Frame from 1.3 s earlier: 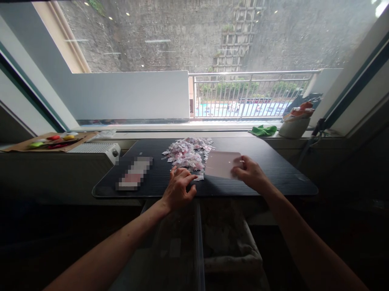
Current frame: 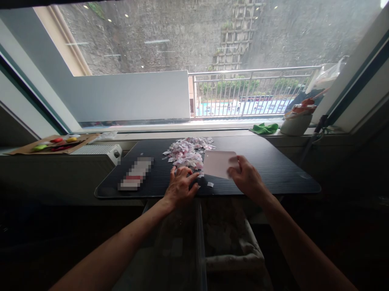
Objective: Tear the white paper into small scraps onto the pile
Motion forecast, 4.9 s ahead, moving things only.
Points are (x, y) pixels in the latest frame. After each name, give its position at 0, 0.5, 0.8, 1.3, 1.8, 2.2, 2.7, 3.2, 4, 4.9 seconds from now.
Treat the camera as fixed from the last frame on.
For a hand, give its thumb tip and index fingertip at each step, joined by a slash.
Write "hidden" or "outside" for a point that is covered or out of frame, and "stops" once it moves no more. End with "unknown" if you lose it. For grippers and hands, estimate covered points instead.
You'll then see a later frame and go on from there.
pale pink plastic scraper: (219, 164) (215, 165) (225, 169) (213, 173) (226, 162) (216, 166) (219, 170) (216, 167) (239, 166) (229, 177)
left hand: (196, 184)/(199, 177) (196, 184)/(198, 178) (194, 183)/(196, 179) (186, 178)/(190, 173) (187, 179)/(191, 175) stops
right hand: (230, 169)/(229, 163) (226, 169)/(225, 163) (238, 172)/(235, 165) (228, 176)/(225, 169) (237, 167)/(236, 161) (228, 169)/(226, 163) (233, 172)/(230, 166) (229, 169)/(226, 163) (248, 171)/(248, 167) (239, 180)/(236, 175)

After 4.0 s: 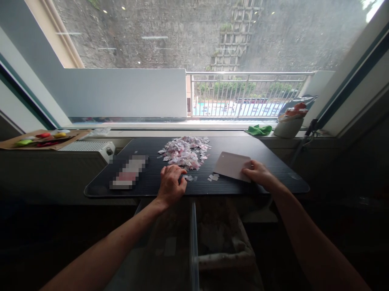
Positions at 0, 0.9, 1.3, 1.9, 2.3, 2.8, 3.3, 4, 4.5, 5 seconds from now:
pale pink plastic scraper: (233, 166) (224, 176) (225, 177) (229, 176) (226, 175) (224, 171) (227, 167) (231, 178) (207, 166) (206, 170)
left hand: (182, 179)/(187, 175) (183, 179)/(187, 176) (183, 179)/(187, 176) (183, 179)/(187, 175) (183, 179)/(187, 175) (183, 178)/(187, 175) (190, 182)/(194, 176) (188, 181)/(192, 175) (166, 174)/(170, 170) (164, 178)/(168, 174)
right hand: (242, 170)/(242, 167) (234, 179)/(231, 174) (234, 181)/(231, 175) (237, 180)/(236, 174) (235, 178)/(234, 172) (234, 174)/(233, 168) (238, 171)/(238, 166) (240, 182)/(239, 177) (215, 171)/(216, 167) (216, 174)/(216, 168)

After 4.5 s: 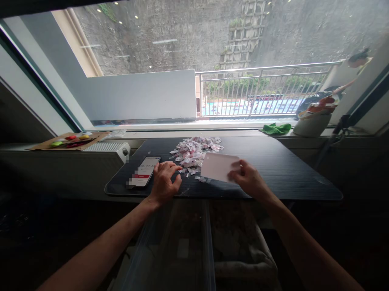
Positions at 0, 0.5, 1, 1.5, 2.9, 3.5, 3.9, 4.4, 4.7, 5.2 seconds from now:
pale pink plastic scraper: (220, 168) (219, 172) (223, 176) (216, 180) (211, 180) (209, 181) (215, 177) (212, 179) (211, 179) (207, 180)
right hand: (229, 174)/(230, 169) (231, 176)/(230, 170) (234, 178)/(232, 172) (228, 183)/(226, 175) (223, 181)/(223, 178) (220, 184)/(218, 178) (225, 179)/(224, 173) (222, 181)/(221, 174) (221, 181)/(220, 175) (218, 182)/(218, 176)

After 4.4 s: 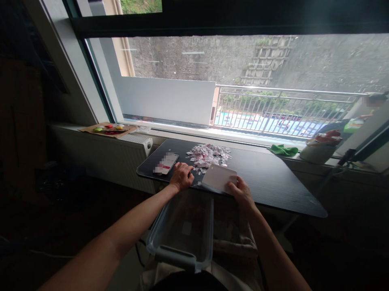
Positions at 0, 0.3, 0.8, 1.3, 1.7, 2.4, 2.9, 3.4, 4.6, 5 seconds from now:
pale pink plastic scraper: (219, 179) (218, 180) (215, 180) (215, 178) (212, 179) (237, 178) (216, 180) (220, 183) (222, 166) (220, 168)
right hand: (228, 182)/(227, 177) (226, 182)/(226, 178) (224, 182)/(224, 178) (224, 182)/(224, 178) (220, 182)/(221, 179) (242, 182)/(245, 181) (223, 187)/(224, 186) (229, 187)/(230, 185) (229, 170)/(230, 168) (227, 172)/(228, 169)

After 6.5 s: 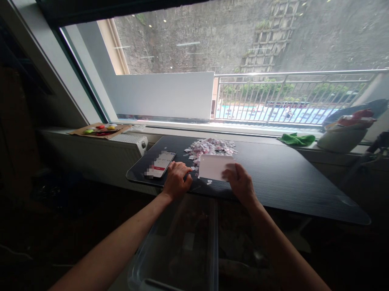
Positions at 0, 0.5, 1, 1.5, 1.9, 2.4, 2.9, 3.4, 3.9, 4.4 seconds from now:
pale pink plastic scraper: (216, 167) (224, 171) (217, 166) (228, 165) (233, 166) (236, 173) (248, 176) (246, 181) (252, 183) (258, 186)
left hand: (189, 175)/(192, 173) (189, 175)/(193, 174) (189, 175)/(193, 173) (189, 175)/(192, 173) (189, 175)/(192, 173) (189, 174)/(191, 173) (189, 174)/(191, 173) (188, 175)/(192, 167) stops
right hand: (227, 170)/(226, 167) (236, 174)/(235, 171) (226, 169)/(225, 165) (237, 168)/(238, 165) (244, 169)/(245, 168) (245, 174)/(245, 171) (257, 178)/(257, 175) (255, 181)/(253, 177) (260, 185)/(259, 181) (267, 188)/(266, 183)

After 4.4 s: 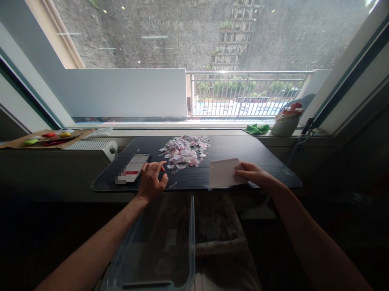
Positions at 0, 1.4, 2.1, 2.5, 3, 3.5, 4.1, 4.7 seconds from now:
pale pink plastic scraper: (227, 173) (197, 162) (200, 161) (194, 162) (194, 163) (201, 162) (200, 166) (190, 167)
left hand: (165, 174)/(167, 164) (162, 169)/(167, 168) (169, 176)/(172, 178) (167, 175)/(172, 171) (167, 175)/(172, 171) (167, 175)/(171, 172) (167, 175)/(171, 172) (161, 170)/(165, 169)
right hand: (234, 173)/(233, 169) (205, 165)/(207, 164) (207, 164)/(209, 163) (203, 166)/(203, 163) (203, 167)/(203, 164) (208, 164)/(209, 162) (210, 166)/(211, 165) (199, 167)/(199, 165)

